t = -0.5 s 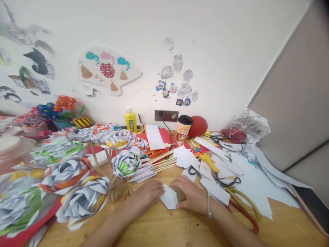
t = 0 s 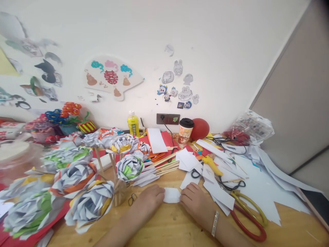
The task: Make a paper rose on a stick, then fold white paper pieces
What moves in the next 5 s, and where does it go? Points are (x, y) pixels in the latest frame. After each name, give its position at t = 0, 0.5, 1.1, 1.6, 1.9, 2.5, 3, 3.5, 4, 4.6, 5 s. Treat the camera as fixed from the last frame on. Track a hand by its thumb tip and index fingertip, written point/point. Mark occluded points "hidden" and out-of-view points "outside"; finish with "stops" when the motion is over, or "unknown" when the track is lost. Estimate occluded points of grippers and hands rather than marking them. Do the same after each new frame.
small folded white paper: (172, 196) (172, 193) (171, 193) (170, 193) (170, 193) (164, 201) (166, 192) (165, 189) (165, 189) (166, 189) (169, 187)
left hand: (165, 196)/(165, 202) (163, 197)/(163, 202) (165, 196)/(170, 194) (161, 199)/(164, 201) (160, 196)/(162, 198) (163, 219)/(169, 188) (156, 190)/(159, 194) (158, 190)/(157, 195) (158, 187)/(158, 192) (156, 188)/(160, 187) (159, 192)/(165, 188)
right hand: (181, 197)/(182, 203) (181, 199)/(180, 202) (181, 195)/(181, 199) (181, 196)/(182, 198) (181, 198)/(177, 192) (175, 198)/(170, 197) (174, 191)/(175, 197) (174, 191)/(174, 195) (174, 189)/(175, 194) (176, 190)/(176, 191) (179, 189)/(177, 189)

